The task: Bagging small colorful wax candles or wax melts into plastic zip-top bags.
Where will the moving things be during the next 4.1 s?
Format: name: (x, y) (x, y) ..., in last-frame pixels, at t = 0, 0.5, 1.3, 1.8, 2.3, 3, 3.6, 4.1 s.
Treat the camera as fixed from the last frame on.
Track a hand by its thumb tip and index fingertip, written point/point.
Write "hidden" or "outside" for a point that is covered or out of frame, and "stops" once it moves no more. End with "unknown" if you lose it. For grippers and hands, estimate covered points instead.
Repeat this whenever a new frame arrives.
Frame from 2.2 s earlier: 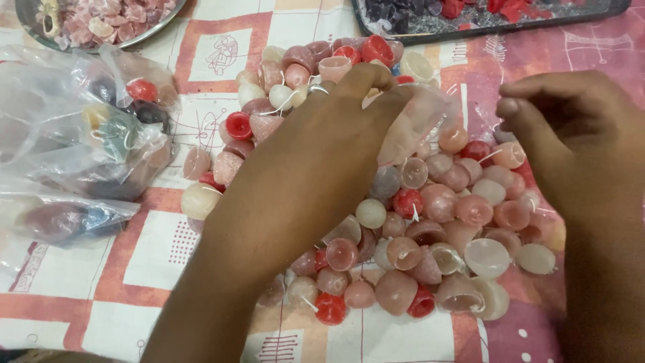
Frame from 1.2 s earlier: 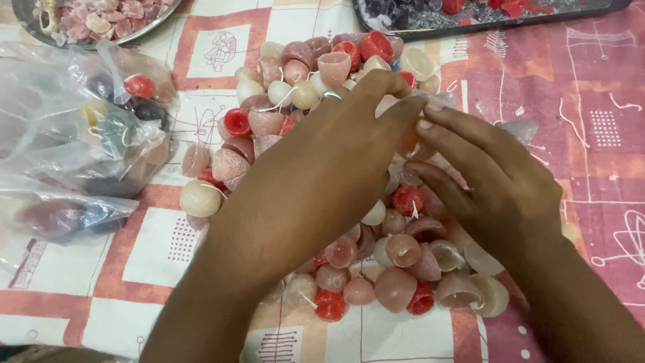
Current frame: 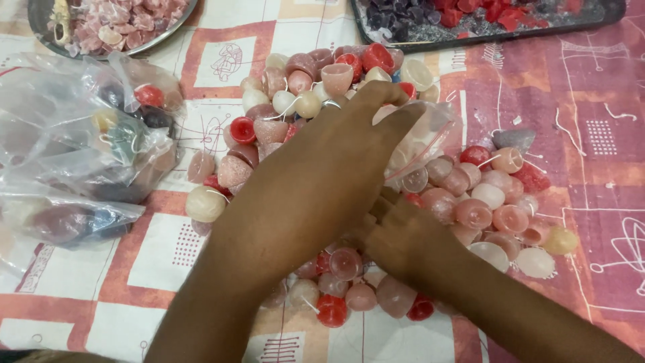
clear zip-top bag of pale candles: (423, 139) (414, 141) (391, 145) (396, 168) (436, 200) (419, 137) (425, 138) (418, 148)
translucent white wax candle: (343, 238) (343, 238) (339, 246) (387, 151) hidden hidden hidden hidden
left hand: (362, 172)/(413, 107) (362, 165)/(411, 102) (351, 163)/(396, 103) (364, 156)/(396, 121) (384, 151)/(337, 123) (380, 112)/(374, 87) (388, 155)/(392, 108) (375, 134)/(386, 108)
right hand: (361, 241)/(348, 219) (413, 194)/(419, 189) (368, 268)/(348, 246) (412, 179)/(430, 141) (482, 131)/(494, 99) (463, 120)/(483, 90) (447, 156)/(453, 121) (453, 139)/(457, 122)

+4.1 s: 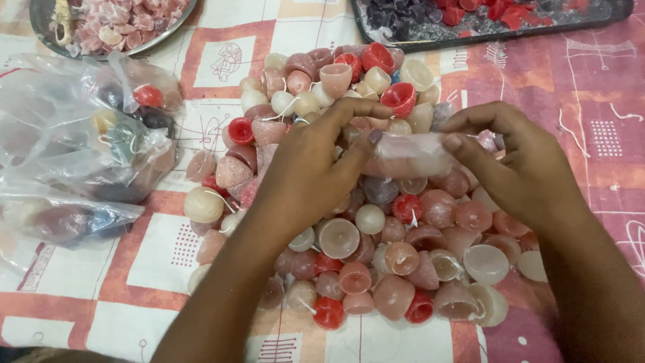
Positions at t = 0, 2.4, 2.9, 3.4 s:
clear zip-top bag of pale candles: (408, 155) (72, 228) (58, 245) (58, 245)
left hand: (370, 139)/(382, 112) (144, 231)/(118, 207) (162, 213)/(145, 187) (175, 161)/(167, 139)

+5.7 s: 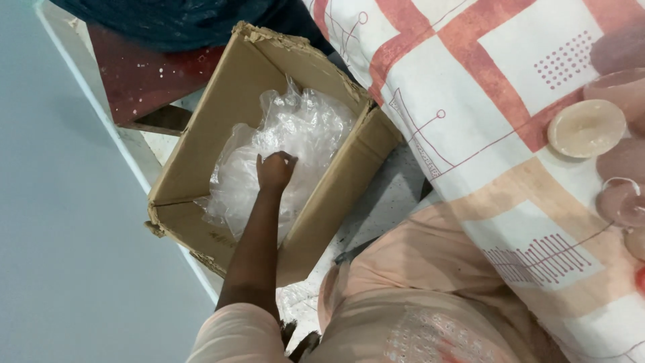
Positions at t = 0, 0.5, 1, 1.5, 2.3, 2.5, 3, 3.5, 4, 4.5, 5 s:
clear zip-top bag for mixed-color candles: (287, 136) (255, 118) outside outside outside outside hidden outside hidden hidden hidden
left hand: (297, 164)/(290, 165) (252, 136)/(263, 126) outside unknown

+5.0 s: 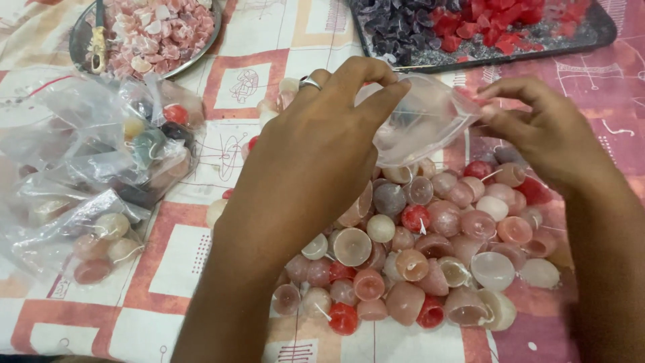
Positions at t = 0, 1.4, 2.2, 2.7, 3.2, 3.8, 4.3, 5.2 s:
clear zip-top bag for mixed-color candles: (421, 119) (442, 127) (451, 111) (449, 118) (414, 89) (420, 135) (426, 143) (415, 113)
large cream wax candle: hidden hidden hidden hidden hidden (428, 93) (506, 60) hidden
left hand: (351, 141)/(395, 87) (397, 135)/(442, 73) (383, 142)/(435, 81) (386, 143)/(433, 87) (354, 111)/(389, 45) (347, 159)/(399, 102) (356, 180)/(410, 119) (368, 177)/(418, 104)
right hand: (484, 118)/(482, 104) (464, 128)/(438, 109) (433, 201)/(412, 181) (418, 232)/(400, 206) (494, 148)/(494, 135) (448, 114)/(438, 88) (503, 79)/(498, 33) (415, 172)/(414, 158)

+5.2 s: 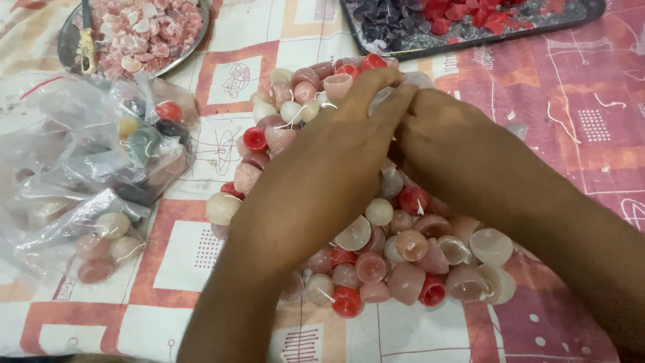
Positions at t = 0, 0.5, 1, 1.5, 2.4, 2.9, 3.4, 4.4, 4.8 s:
clear zip-top bag for mixed-color candles: (403, 93) (413, 119) (415, 113) (418, 113) (404, 107) (407, 106) (413, 109) (414, 89) (412, 148)
gray wax candle: hidden hidden (437, 118) (465, 97) hidden hidden hidden (415, 148) (411, 205)
left hand: (360, 160)/(406, 84) (348, 164)/(402, 88) (354, 155)/(400, 78) (347, 157)/(402, 80) (346, 156)/(387, 66) (350, 156)/(389, 66) (350, 154)/(395, 75) (329, 60)/(331, 53) (368, 136)/(331, 100)
right hand: (408, 155)/(406, 141) (461, 90)/(455, 77) (450, 106)/(451, 85) (458, 112)/(471, 82) (452, 89)/(450, 71) (432, 125)/(441, 108) (463, 106)/(456, 62) (483, 64)/(522, 33) (495, 105)/(521, 83)

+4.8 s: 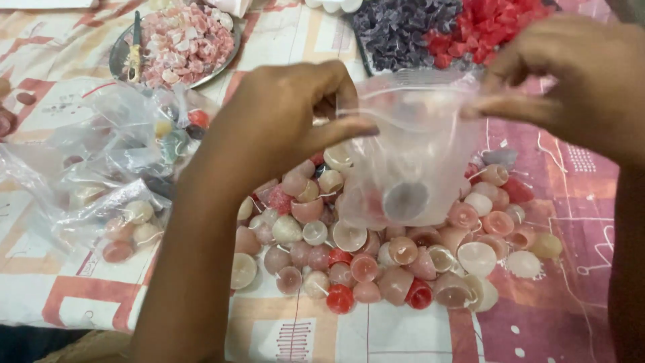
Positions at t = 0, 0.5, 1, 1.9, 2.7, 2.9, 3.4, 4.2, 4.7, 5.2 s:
clear zip-top bag for mixed-color candles: (408, 151) (394, 102) (413, 124) (456, 139) (428, 114) (411, 100) (396, 127) (408, 147) (189, 90) (180, 95)
gray wax candle: (406, 201) (379, 144) (394, 154) (418, 171) (415, 161) (394, 136) hidden hidden hidden hidden
left hand: (370, 136)/(343, 106) (351, 74)/(341, 72) (384, 114)/(387, 99) (374, 128)/(379, 100) (365, 90)/(368, 93) (358, 84)/(359, 81) (365, 109)/(359, 88) (392, 141)/(385, 133) (152, 60)/(161, 67) (220, 113)/(221, 92)
right hand: (482, 121)/(504, 103) (456, 68)/(467, 60) (422, 126)/(435, 67) (476, 102)/(478, 107) (491, 77)/(500, 68) (474, 75)/(493, 64) (427, 134)/(422, 99) (435, 144)/(437, 132) (462, 94)/(468, 72) (437, 123)/(438, 92)

